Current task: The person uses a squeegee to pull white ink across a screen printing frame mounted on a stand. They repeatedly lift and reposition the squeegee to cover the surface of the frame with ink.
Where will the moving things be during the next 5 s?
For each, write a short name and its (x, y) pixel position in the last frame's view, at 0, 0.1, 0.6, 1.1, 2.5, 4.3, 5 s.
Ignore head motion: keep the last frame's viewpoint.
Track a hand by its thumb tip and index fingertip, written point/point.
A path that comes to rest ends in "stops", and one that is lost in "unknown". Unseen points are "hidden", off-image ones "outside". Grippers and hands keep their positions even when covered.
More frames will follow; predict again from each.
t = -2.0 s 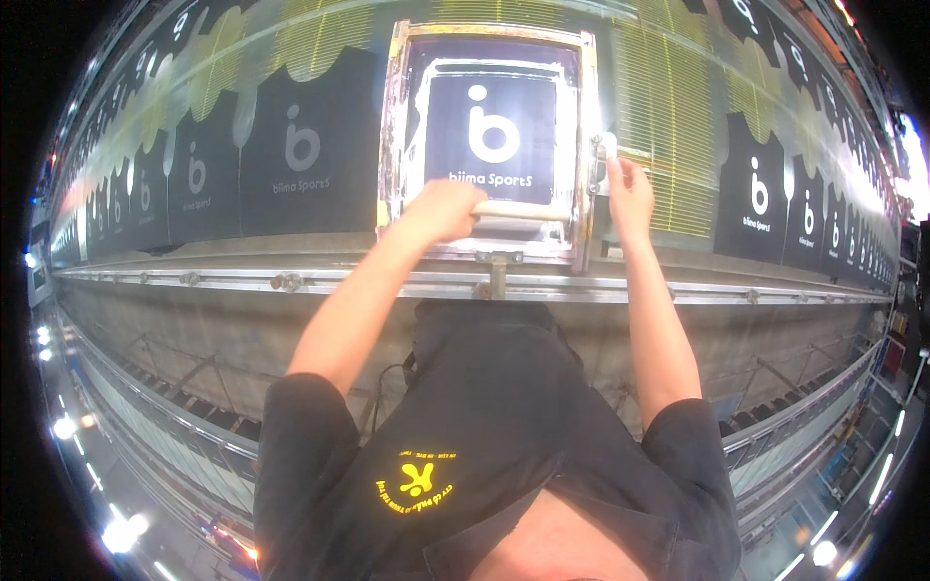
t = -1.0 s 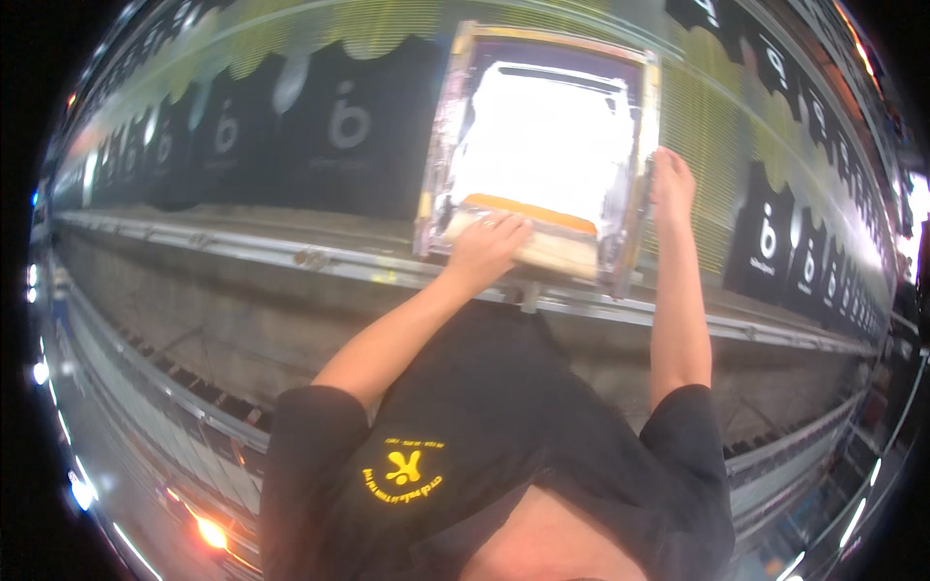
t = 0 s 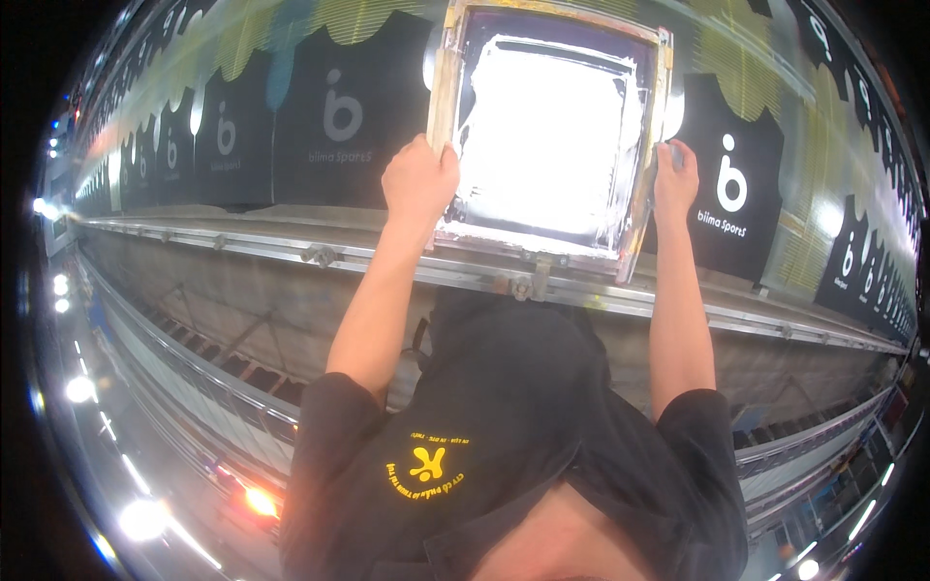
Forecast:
wooden squeegee with orange blade: (440, 122) (448, 125) (560, 148) (580, 58) (567, 54) (538, 218) (577, 89)
left hand: (449, 149)/(432, 155) (458, 152)/(440, 159) (532, 158)/(531, 148) (546, 59)/(532, 52) (539, 64)/(512, 54) (495, 220)/(492, 202) (538, 93)/(541, 88)
right hand: (662, 143)/(673, 142) (658, 142)/(671, 140) (654, 138)/(667, 134) (659, 130)/(683, 129) (598, 75)/(621, 71) (574, 230)/(589, 227) (679, 145)/(679, 147)

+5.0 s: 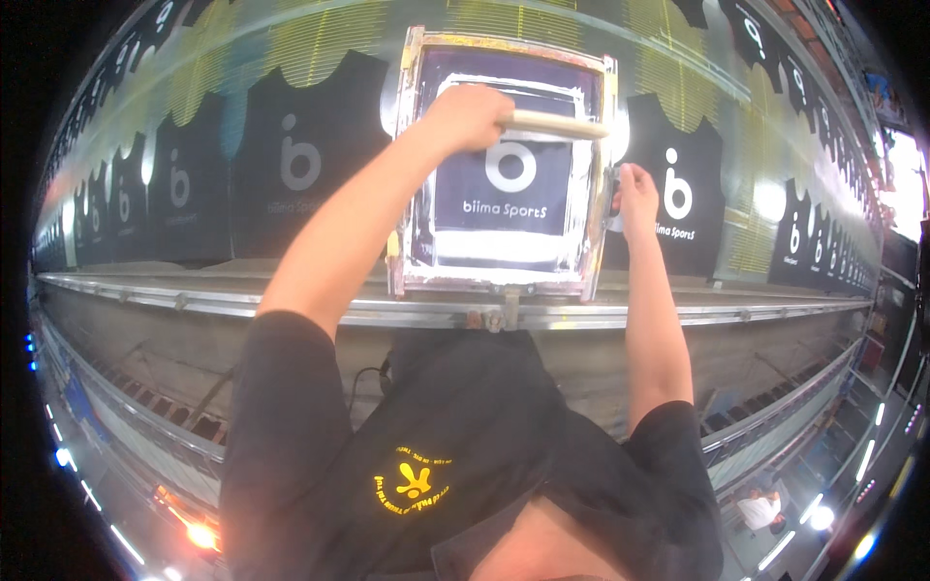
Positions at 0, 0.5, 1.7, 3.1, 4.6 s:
wooden squeegee with orange blade: (532, 123) (517, 171) (302, 182) (299, 209) (313, 92)
screen printing frame with logo stencil: (504, 164) (511, 165) (309, 162) (300, 163) (300, 163)
left hand: (494, 130)/(496, 124) (487, 173)/(498, 160) (274, 195)/(289, 181) (272, 222)/(270, 211) (285, 115)/(277, 110)
right hand: (627, 165)/(626, 166) (635, 151)/(633, 156) (412, 144)/(433, 141) (325, 217)/(341, 205) (338, 105)/(357, 93)

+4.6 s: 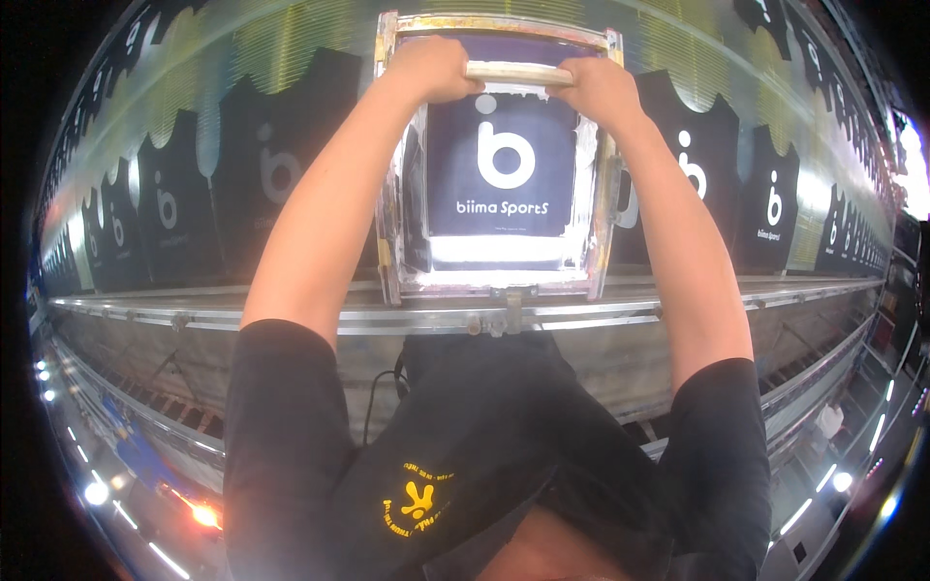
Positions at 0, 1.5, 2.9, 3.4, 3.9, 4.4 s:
wooden squeegee with orange blade: (511, 74) (523, 77) (288, 249) (292, 95) (288, 133) (285, 241)
screen printing frame with logo stencil: (501, 157) (501, 157) (275, 171) (254, 186) stops
left hand: (477, 94)/(452, 86) (492, 86)/(495, 80) (265, 255)/(277, 233) (268, 114)/(276, 98) (266, 155)/(252, 144) (264, 252)/(258, 238)
right hand: (546, 97)/(563, 87) (626, 151)/(620, 161) (395, 138)/(411, 131) (375, 130)/(409, 119) (314, 139)/(330, 124) (317, 243)/(327, 231)

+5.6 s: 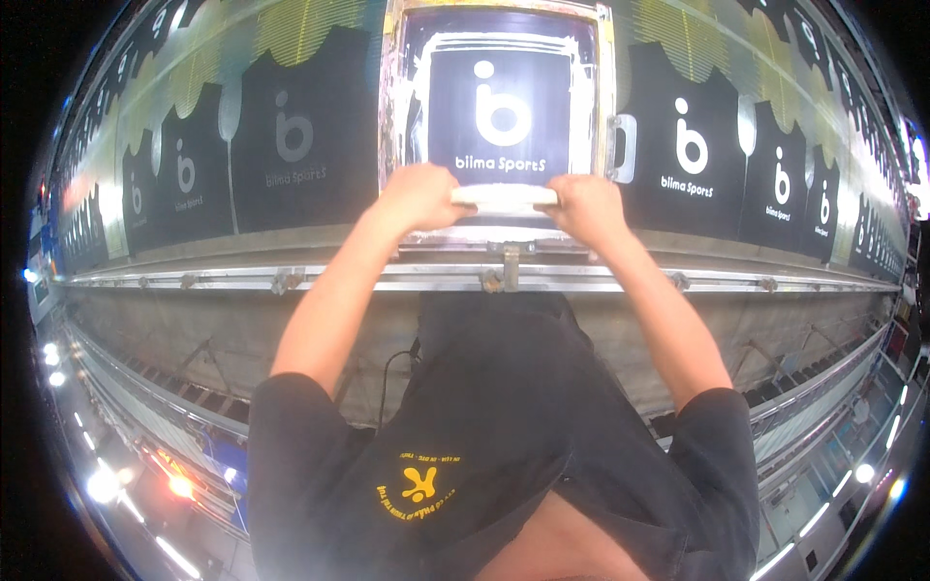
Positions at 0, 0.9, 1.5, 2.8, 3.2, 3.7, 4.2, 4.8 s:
wooden squeegee with orange blade: (500, 196) (503, 170) (519, 173) (389, 217) (294, 232) (309, 69) (305, 77) (291, 204)
screen printing frame with logo stencil: (500, 115) (500, 115) (500, 115) (376, 127) (280, 140) (271, 143) stops
left hand: (466, 203)/(454, 191) (468, 182)/(452, 164) (481, 180)/(488, 174) (362, 231)/(381, 199) (271, 240)/(286, 216) (285, 86)/(292, 76) (282, 97)/(273, 94) (272, 216)/(269, 208)
right hand: (545, 202)/(559, 194) (549, 174)/(559, 169) (641, 135)/(646, 135) (538, 85)/(540, 85) (405, 109)/(420, 104) (399, 112)/(422, 110) (331, 84)/(345, 70) (320, 206)/(329, 196)

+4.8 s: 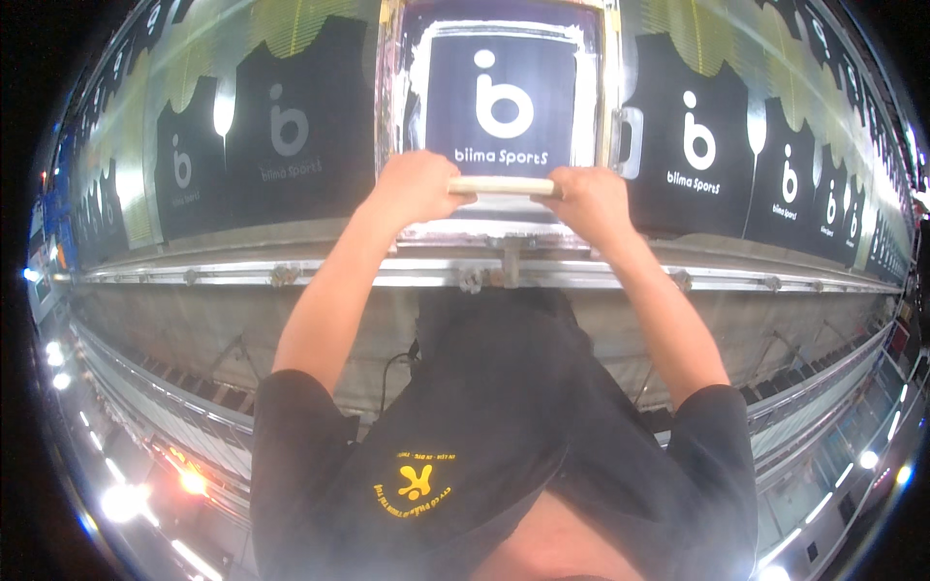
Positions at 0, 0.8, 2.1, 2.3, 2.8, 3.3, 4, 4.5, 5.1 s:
wooden squeegee with orange blade: (498, 187) (505, 141) (503, 183) (501, 201) (527, 99) (511, 109) (367, 212) (286, 146) (302, 57)
screen printing frame with logo stencil: (501, 106) (501, 106) (501, 106) (501, 106) (501, 106) (505, 111) (365, 113) (305, 139) (276, 134)
left hand: (467, 197)/(452, 187) (470, 154)/(453, 137) (466, 191)/(453, 179) (464, 212)/(458, 191) (487, 109)/(495, 104) (491, 120)/(505, 100) (345, 226)/(362, 196) (261, 152)/(274, 141) (273, 79)/(268, 75)
right hand: (542, 196)/(559, 187) (549, 149)/(563, 141) (541, 186)/(561, 181) (541, 209)/(559, 190) (643, 123)/(643, 125) (649, 104)/(643, 112) (507, 82)/(514, 75) (398, 110)/(420, 99) (308, 57)/(328, 30)

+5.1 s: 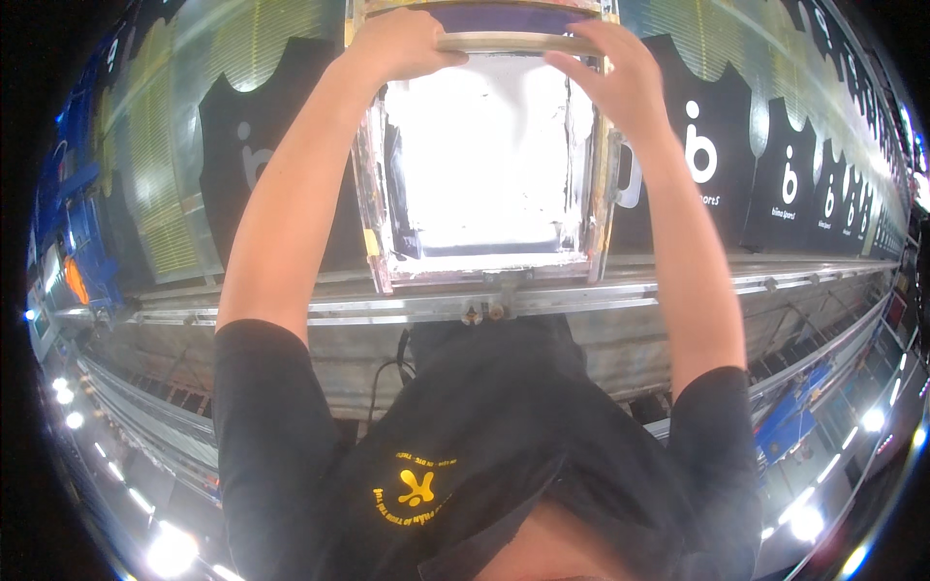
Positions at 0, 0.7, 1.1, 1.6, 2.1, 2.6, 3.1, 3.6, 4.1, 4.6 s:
wooden squeegee with orange blade: (503, 44) (492, 234) (495, 40) (496, 216) (488, 60) (493, 175) (492, 238) (586, 246) (752, 127) (728, 196)
screen printing frame with logo stencil: (487, 142) (487, 142) (487, 142) (487, 142) (487, 142) (487, 142) (482, 133) (570, 130) (745, 203) (749, 235)
left hand: (458, 61)/(435, 53) (455, 246)/(443, 223) (457, 60)/(430, 51) (451, 230)/(444, 203) (455, 86)/(429, 78) (455, 196)/(439, 175) (470, 254)/(481, 227) (545, 251)/(572, 227) (711, 133)/(757, 110) (698, 206)/(732, 181)
right hand: (562, 58)/(586, 34) (545, 236)/(547, 225) (532, 54)/(559, 47) (546, 219)/(553, 212) (532, 77)/(559, 69) (532, 184)/(553, 171) (622, 126)/(633, 119) (718, 126)/(717, 119) (838, 220)/(836, 204) (848, 241)/(845, 225)

